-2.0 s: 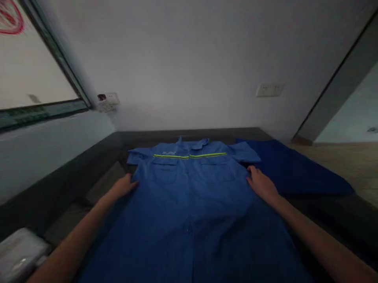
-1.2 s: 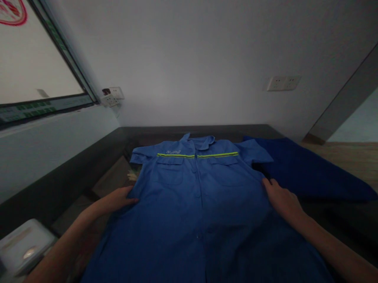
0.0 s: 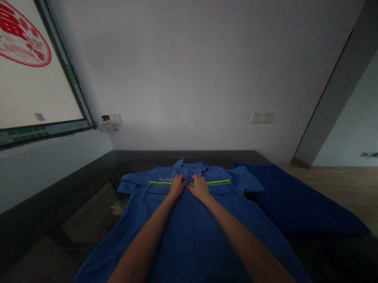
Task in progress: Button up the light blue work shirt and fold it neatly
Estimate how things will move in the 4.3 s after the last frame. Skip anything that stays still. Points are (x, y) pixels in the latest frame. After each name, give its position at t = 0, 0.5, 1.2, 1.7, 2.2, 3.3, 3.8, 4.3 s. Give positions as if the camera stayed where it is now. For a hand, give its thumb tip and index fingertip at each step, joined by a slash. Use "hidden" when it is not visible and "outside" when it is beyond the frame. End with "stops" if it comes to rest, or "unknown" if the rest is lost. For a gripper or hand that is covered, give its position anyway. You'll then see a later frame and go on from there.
right hand: (190, 186)/(192, 180) (190, 186)/(192, 183) (196, 180)/(194, 179) (194, 175)/(193, 174) (192, 180)/(191, 178) (193, 177)/(189, 177) (195, 181)/(191, 179) (195, 178)/(193, 178)

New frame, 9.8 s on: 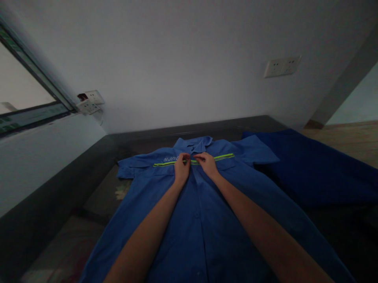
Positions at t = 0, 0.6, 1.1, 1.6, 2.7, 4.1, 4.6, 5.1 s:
left hand: (189, 161)/(190, 156) (191, 162)/(191, 161) (189, 159)/(190, 158) (189, 176)/(191, 173) (195, 178)/(195, 178) (196, 173)/(196, 173) (195, 176)/(196, 177) (194, 175)/(194, 177)
right hand: (197, 158)/(193, 158) (196, 161)/(194, 157) (198, 158)/(194, 152) (192, 187)/(194, 177) (201, 178)/(198, 174) (201, 172)/(197, 169) (200, 175)/(197, 173) (199, 178)/(198, 178)

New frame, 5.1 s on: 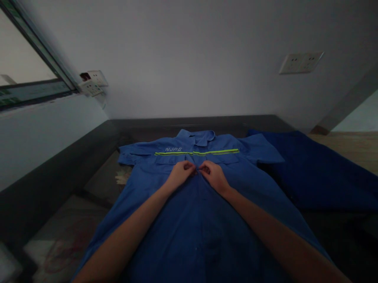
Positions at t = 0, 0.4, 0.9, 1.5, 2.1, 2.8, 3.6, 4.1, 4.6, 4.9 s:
left hand: (196, 168)/(196, 169) (196, 169)/(193, 165) (196, 170)/(192, 164) (197, 171)/(192, 164) (196, 170)/(194, 165) (197, 173)/(197, 165) (195, 169)/(194, 159) (193, 172)/(197, 163) (193, 171)/(197, 160) (194, 168)/(198, 159)
right hand: (201, 170)/(200, 171) (199, 172)/(199, 171) (198, 171)/(198, 169) (199, 173)/(199, 172) (200, 169)/(200, 172) (200, 168)/(201, 170) (203, 166)/(200, 165) (201, 170)/(199, 163) (203, 168)/(200, 161) (203, 166)/(200, 159)

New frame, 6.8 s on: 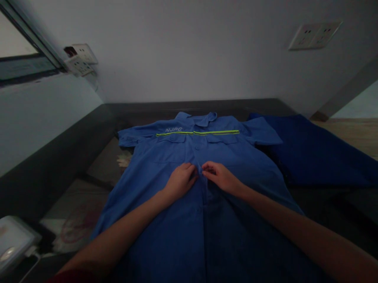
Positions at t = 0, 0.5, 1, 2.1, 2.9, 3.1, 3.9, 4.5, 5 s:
left hand: (197, 176)/(196, 176) (196, 173)/(197, 173) (197, 173)/(197, 173) (201, 173)/(198, 168) (196, 179)/(197, 168) (199, 177)/(197, 168) (198, 175)/(199, 169) (198, 173)/(197, 168) (201, 175)/(200, 167)
right hand: (202, 173)/(200, 172) (207, 173)/(203, 170) (207, 174)/(201, 172) (205, 174)/(201, 177) (202, 177)/(202, 177) (203, 176)/(202, 177) (202, 176)/(200, 181) (202, 174)/(203, 178) (202, 174)/(203, 175)

